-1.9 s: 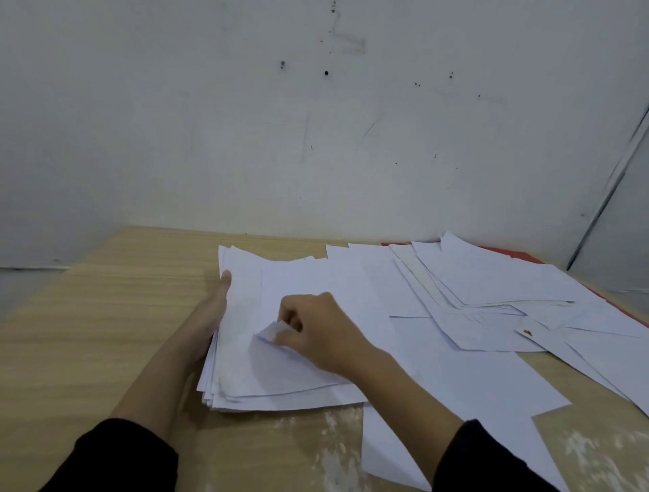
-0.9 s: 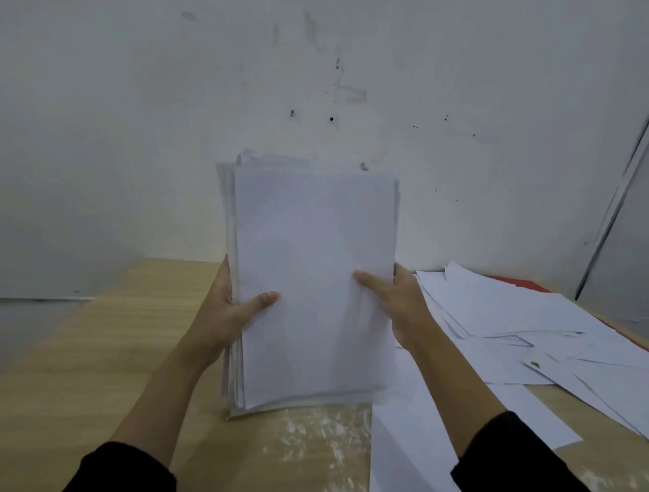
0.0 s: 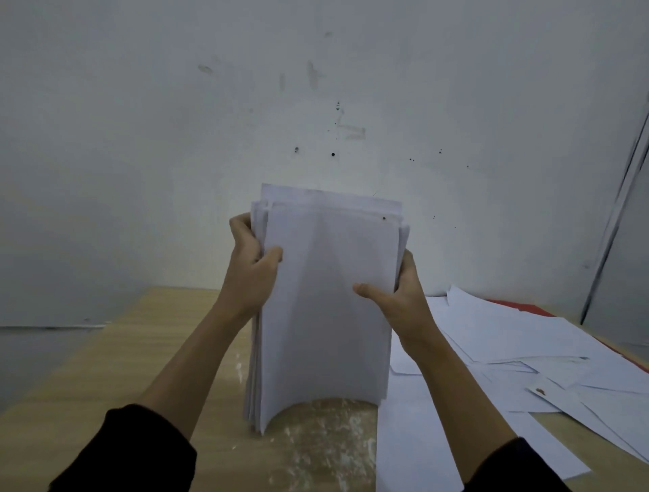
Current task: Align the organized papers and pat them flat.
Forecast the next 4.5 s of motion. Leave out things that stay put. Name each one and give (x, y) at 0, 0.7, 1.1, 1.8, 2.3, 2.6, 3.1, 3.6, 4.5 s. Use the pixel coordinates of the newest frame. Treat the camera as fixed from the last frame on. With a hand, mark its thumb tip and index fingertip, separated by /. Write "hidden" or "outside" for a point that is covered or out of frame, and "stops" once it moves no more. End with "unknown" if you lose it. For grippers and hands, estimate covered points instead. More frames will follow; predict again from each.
thick stack of white paper: (324, 304) (320, 312) (324, 311) (311, 326) (299, 359) stops
white sheet with handwriting: (396, 337) (396, 337) (396, 337) (396, 337) (396, 337) (396, 337) (396, 337) (382, 330) (387, 316)
white sheet with punched corner: hidden hidden hidden hidden (463, 355) (462, 354) (449, 342) (438, 339) (438, 339)
left hand: (275, 248)/(261, 227) (320, 240)/(357, 195) (275, 269)/(263, 248) (271, 327)/(267, 302) (261, 356)/(255, 350) (262, 357)/(256, 353) (263, 354)/(256, 348) stops
right hand: (354, 284)/(379, 250) (359, 279)/(355, 265) (371, 248)/(370, 257) (349, 335)/(356, 326) (440, 378)/(442, 375) (457, 379)/(450, 382) (451, 354)/(447, 351) (387, 353)/(394, 349) (410, 325)/(417, 341)

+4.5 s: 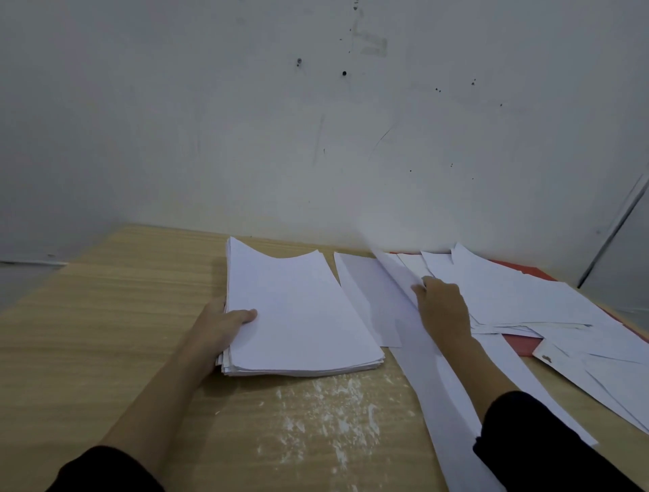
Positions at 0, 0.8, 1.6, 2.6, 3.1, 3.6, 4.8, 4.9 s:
thick stack of white paper: (294, 314) (281, 323) (293, 324) (294, 322) (291, 321) (291, 320) (317, 299) (336, 300)
white sheet with handwriting: (401, 274) (301, 302) (303, 318) (296, 320) (296, 319) (292, 316) hidden hidden
blank white sheet: (461, 426) (461, 426) (461, 426) (461, 426) (506, 461) (395, 364) (325, 295) (347, 295)
left hand: (254, 307)/(250, 302) (237, 283)/(250, 302) (231, 291)/(233, 285) (244, 310)/(230, 295) (244, 311)/(230, 295) (237, 294)/(243, 295) (277, 291)/(258, 253) (295, 287)/(274, 252)
right hand: (418, 284)/(425, 302) (270, 320)/(289, 346) (356, 319)/(362, 313) (379, 327)/(396, 302) (411, 363)/(429, 358) (358, 258)/(352, 247) (438, 309)/(447, 295) (446, 314)/(457, 301)

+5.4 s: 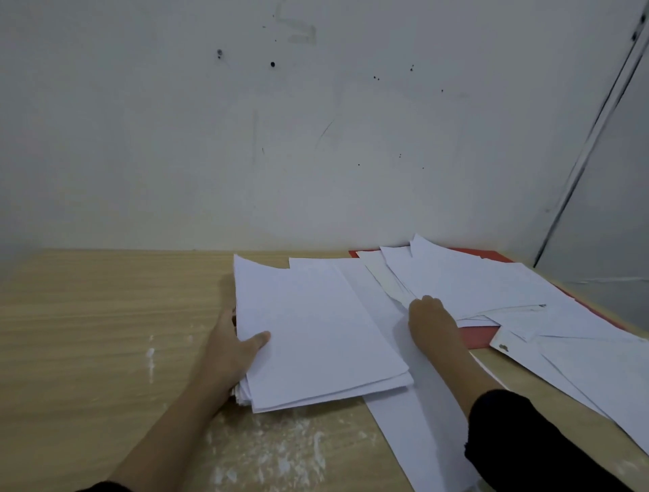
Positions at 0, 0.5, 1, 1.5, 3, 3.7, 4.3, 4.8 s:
thick stack of white paper: (309, 337) (313, 337) (306, 340) (314, 338) (278, 329) stops
white sheet with punched corner: (406, 292) (417, 241) (337, 319) (320, 333) (279, 324) hidden hidden hidden
blank white sheet: (370, 299) (370, 299) (370, 299) (370, 299) (363, 235) (278, 322) stops
blank white sheet: (431, 396) (431, 396) (431, 396) (431, 396) (431, 396) (431, 396) (432, 397) (412, 292)
left hand: (267, 331)/(249, 306) (269, 329)/(252, 305) (240, 293)/(252, 293) (267, 326)/(255, 307) (231, 330)/(228, 311) (239, 324)/(233, 309) (234, 331)/(222, 308) (237, 331)/(225, 306)
right hand: (426, 315)/(416, 316) (438, 226)/(446, 230) (298, 323)/(299, 318) (361, 336)/(382, 308) (415, 249)/(417, 236) (326, 310)/(350, 298) (447, 384)/(479, 356) (466, 246)/(463, 225)

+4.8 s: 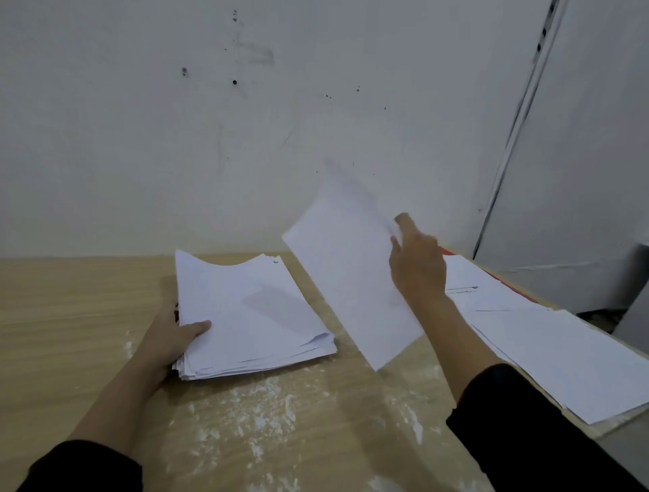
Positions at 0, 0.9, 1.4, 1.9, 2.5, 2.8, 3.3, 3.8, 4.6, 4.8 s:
thick stack of white paper: (248, 319) (247, 317) (263, 292) (286, 233) (297, 265) (302, 269) (300, 270) (334, 291) (514, 350) (517, 354)
blank white sheet: (355, 266) (212, 305) hidden hidden hidden hidden hidden hidden hidden hidden
thin bunch of white sheets: (420, 273) (420, 273) (420, 273) (420, 273) (420, 273) (420, 273) (420, 273) (420, 273) (405, 275) (402, 275)
left hand: (210, 322)/(197, 301) (204, 321)/(206, 309) (236, 280)/(223, 242) (221, 255)/(217, 208) (240, 225)/(216, 173) (265, 190)/(261, 80) (235, 208)/(187, 147) (287, 280)/(280, 255) (399, 293)/(396, 272) (391, 290)/(389, 287)
right hand: (401, 234)/(399, 218) (278, 308)/(303, 295) (295, 280)/(289, 299) (331, 226)/(335, 216) (339, 231)/(343, 206) (347, 232)/(347, 209) (343, 257)/(342, 238) (374, 297)/(373, 290) (550, 363)/(547, 350) (553, 367)/(553, 357)

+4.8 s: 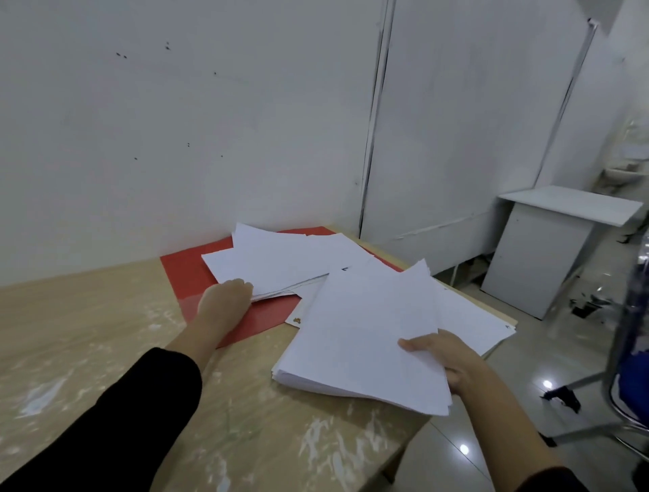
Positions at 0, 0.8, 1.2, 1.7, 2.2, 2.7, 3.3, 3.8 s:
thick stack of white paper: (367, 340) (343, 345) (342, 350) (348, 348) (353, 345) (351, 340) (359, 347) (353, 342)
thin bunch of white sheets: (266, 270) (256, 297) (331, 332) (353, 327) (358, 329) (354, 326) hidden hidden
white sheet with punched corner: hidden hidden (274, 265) (274, 265) (274, 265) (276, 266) (335, 287) (354, 326)
left hand: (243, 293)/(244, 289) (294, 282)/(287, 289) (380, 363)/(383, 355) (292, 318)/(282, 329) (271, 298)/(281, 268) (281, 288)/(283, 292) (321, 305)/(334, 300) (294, 288)/(293, 283)
right hand: (396, 348)/(400, 335) (378, 320)/(378, 332) (398, 305)/(385, 317) (375, 323)/(383, 327) (388, 341)/(392, 333) (387, 327)/(395, 326) (419, 294)/(402, 308) (385, 336)/(396, 337)

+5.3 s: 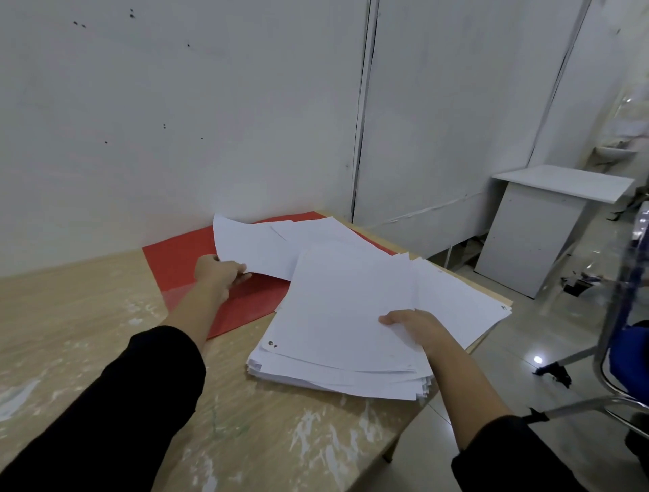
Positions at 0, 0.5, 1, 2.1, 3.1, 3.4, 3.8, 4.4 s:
thick stack of white paper: (345, 325) (346, 325) (346, 325) (345, 322) (237, 267) (223, 276) (238, 285) (228, 321)
thin bunch of white sheets: (259, 249) (234, 255) (226, 269) (348, 310) hidden hidden hidden hidden
left hand: (244, 270)/(237, 264) (173, 260)/(168, 253) (195, 291)/(187, 286) (291, 326)/(271, 322) (166, 257)/(140, 215) (129, 212)/(3, 48) (132, 208)/(44, 99) (171, 309)/(165, 286)
right hand: (379, 316)/(391, 315) (378, 315)/(393, 315) (379, 318)/(390, 319) (374, 319)/(383, 310) (276, 248)/(306, 208) (276, 259)/(287, 221) (289, 233)/(300, 216) (289, 284)/(290, 299)

